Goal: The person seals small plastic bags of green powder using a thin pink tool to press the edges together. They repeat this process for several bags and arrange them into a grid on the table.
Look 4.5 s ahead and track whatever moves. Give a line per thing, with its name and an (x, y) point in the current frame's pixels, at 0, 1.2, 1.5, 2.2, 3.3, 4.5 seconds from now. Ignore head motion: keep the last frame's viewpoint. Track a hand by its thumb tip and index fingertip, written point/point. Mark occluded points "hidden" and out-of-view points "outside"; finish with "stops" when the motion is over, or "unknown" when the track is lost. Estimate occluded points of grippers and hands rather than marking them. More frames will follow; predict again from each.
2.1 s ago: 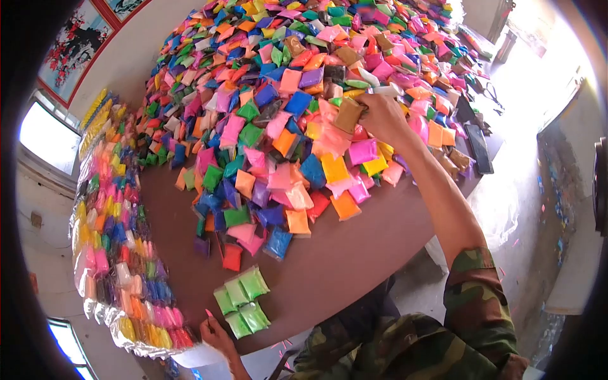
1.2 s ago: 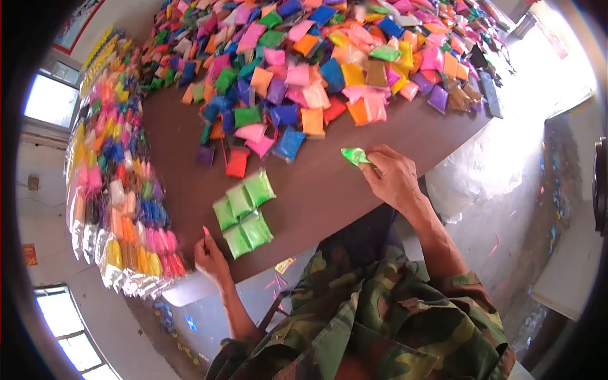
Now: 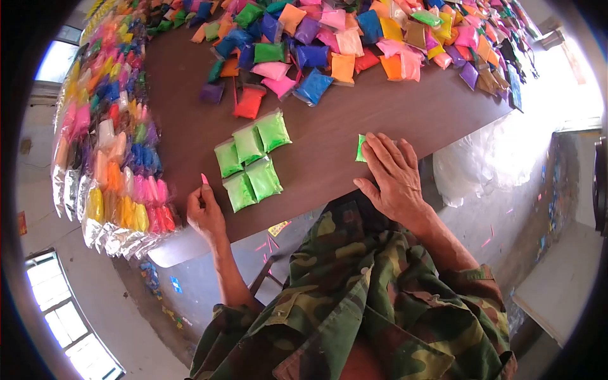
small bag of green powder: (365, 148) (370, 155) (368, 156) (367, 157) (358, 156) (364, 162)
right hand: (359, 182)/(368, 145) (358, 190)/(368, 149) (367, 190)/(379, 155) (361, 192)/(375, 149) (350, 186)/(361, 148) (362, 194)/(374, 155)

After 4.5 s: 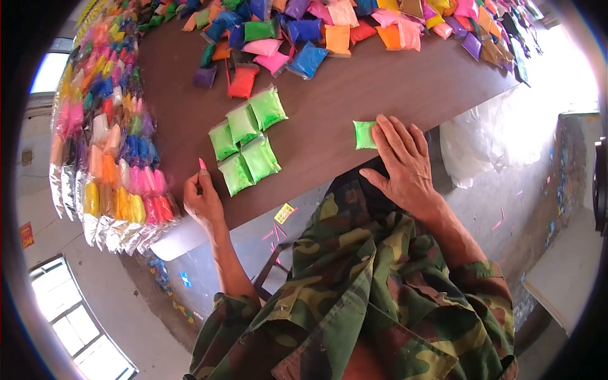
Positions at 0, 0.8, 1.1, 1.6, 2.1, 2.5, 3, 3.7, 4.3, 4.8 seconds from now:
thin pink tool: (202, 165) (203, 165) (202, 165) (202, 165) (203, 164) (203, 165) (203, 164) (201, 165) (336, 159) (369, 168)
small bag of green powder: (367, 135) (361, 138) (367, 137) (358, 133) (356, 120) (353, 132) (344, 131) (363, 134) (369, 141) (370, 139)
left hand: (202, 171)/(202, 175) (203, 171)/(203, 174) (202, 170)/(202, 174) (202, 170)/(202, 174) (202, 171)/(203, 174) (202, 170)/(202, 174) (203, 171)/(202, 174) (202, 170)/(202, 175) (328, 170)/(323, 169) (359, 174)/(359, 167)
right hand: (367, 171)/(377, 126) (356, 180)/(363, 137) (363, 175)/(365, 131) (363, 145)/(361, 132) (374, 115)/(375, 104) (373, 148)/(372, 130) (350, 164)/(351, 132) (365, 167)/(365, 139) (372, 172)/(381, 137) (387, 166)/(382, 144)

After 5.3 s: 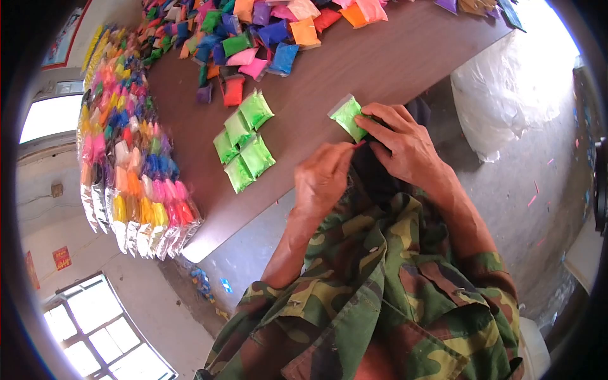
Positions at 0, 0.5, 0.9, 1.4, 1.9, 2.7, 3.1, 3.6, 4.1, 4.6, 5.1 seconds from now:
thin pink tool: (359, 144) (342, 136) (349, 133) (354, 140) (358, 141) (357, 142) (362, 147) (364, 148) (353, 137) (342, 127) (345, 107)
left hand: (349, 150)/(347, 143) (334, 142)/(334, 135) (341, 140)/(341, 133) (344, 144)/(346, 140) (347, 144)/(348, 140) (347, 144)/(347, 140) (351, 151)/(353, 145) (351, 152)/(355, 147) (346, 147)/(350, 141) (335, 134)/(335, 129) (336, 114)/(335, 109)
right hand: (376, 143)/(360, 122) (363, 127)/(355, 122) (361, 126)/(354, 120) (363, 127)/(354, 121) (362, 127)/(353, 120) (363, 127)/(354, 120) (362, 127)/(354, 119) (364, 128)/(354, 118) (365, 129)/(355, 118) (363, 128)/(358, 114) (359, 140)/(356, 125)

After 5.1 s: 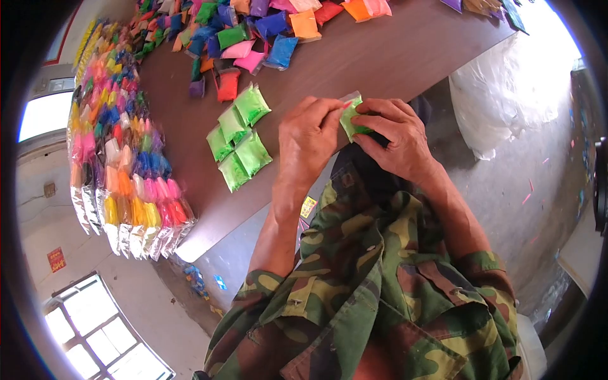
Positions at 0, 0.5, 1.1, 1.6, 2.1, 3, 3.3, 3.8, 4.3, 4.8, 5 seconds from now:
thin pink tool: (347, 104) (359, 99) (351, 85) (348, 106) (351, 122) (340, 120) (322, 116) (341, 115) (340, 105) (339, 94) (348, 94)
left hand: (337, 111)/(337, 105) (352, 102)/(355, 96) (343, 89)/(344, 85) (340, 111)/(339, 105) (340, 128)/(342, 121) (333, 127)/(330, 123) (319, 121)/(317, 119) (332, 119)/(330, 115) (331, 108)/(330, 103) (334, 98)/(333, 93) (339, 97)/(338, 92)
right hand: (360, 137)/(358, 123) (360, 136)/(359, 121) (360, 137)/(359, 121) (360, 137)/(359, 119) (377, 125)/(370, 103) (354, 133)/(354, 113) (353, 133)/(355, 113) (357, 134)/(357, 116) (359, 132)/(357, 118) (366, 131)/(356, 116) (365, 130)/(357, 117)

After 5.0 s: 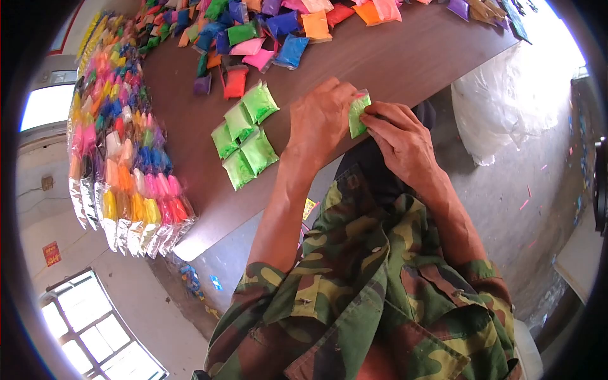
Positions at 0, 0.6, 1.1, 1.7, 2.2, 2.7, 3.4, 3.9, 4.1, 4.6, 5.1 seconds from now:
thin pink tool: (358, 96) (217, 154) (213, 170) (215, 169) (214, 170) (215, 171) (194, 179) (348, 137) (360, 132) (373, 133) (387, 134)
small bag of green powder: (358, 115) (311, 131) (280, 135) (277, 132) (282, 134) stops
small bag of green powder: hidden hidden hidden outside outside outside (372, 100) (365, 138) (365, 148) (377, 154) (395, 156)
left hand: (349, 98)/(347, 93) (216, 161)/(213, 159) (211, 175)/(210, 174) (212, 173)/(211, 173) (212, 175)/(211, 174) (212, 176)/(212, 175) (192, 183)/(190, 178) (355, 150)/(353, 134) (362, 153)/(360, 151) (376, 156)/(374, 153) (393, 157)/(389, 152)
right hand: (374, 132)/(367, 118) (332, 147)/(322, 136) (300, 155)/(282, 144) (293, 157)/(280, 141) outside outside (393, 101)/(378, 89) (384, 153)/(370, 139) (377, 165)/(367, 141) (386, 164)/(381, 153) (405, 155)/(397, 149)

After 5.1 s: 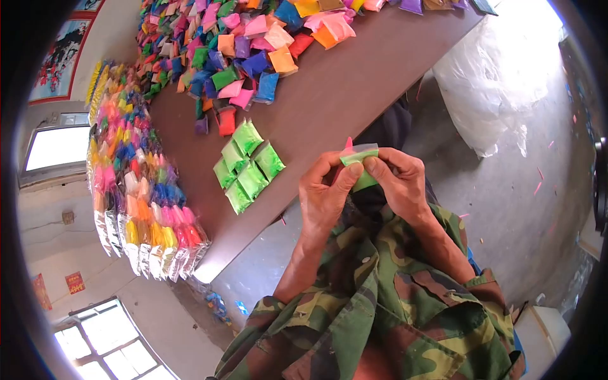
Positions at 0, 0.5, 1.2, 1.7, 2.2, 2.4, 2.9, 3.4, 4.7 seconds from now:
thin pink tool: (348, 146) (355, 146) hidden hidden hidden hidden hidden hidden (343, 202)
small bag of green powder: (360, 165) (366, 157) (372, 156) (361, 171) (364, 162) (371, 155) (367, 156) (365, 160) (349, 169)
left hand: (356, 167)/(354, 163) (360, 161)/(354, 160) (363, 166)/(362, 162) (334, 158)/(361, 157) (369, 173)/(362, 158) (365, 171)/(358, 156) (359, 168)/(356, 160) (361, 166)/(356, 161) (351, 165)/(351, 162)
right hand: (369, 162)/(362, 158) (371, 162)/(365, 149) (375, 161)/(368, 148) (366, 169)/(356, 164) (370, 163)/(360, 157) (376, 158)/(366, 151) (370, 162)/(363, 153) (367, 164)/(361, 155) (355, 182)/(351, 175)

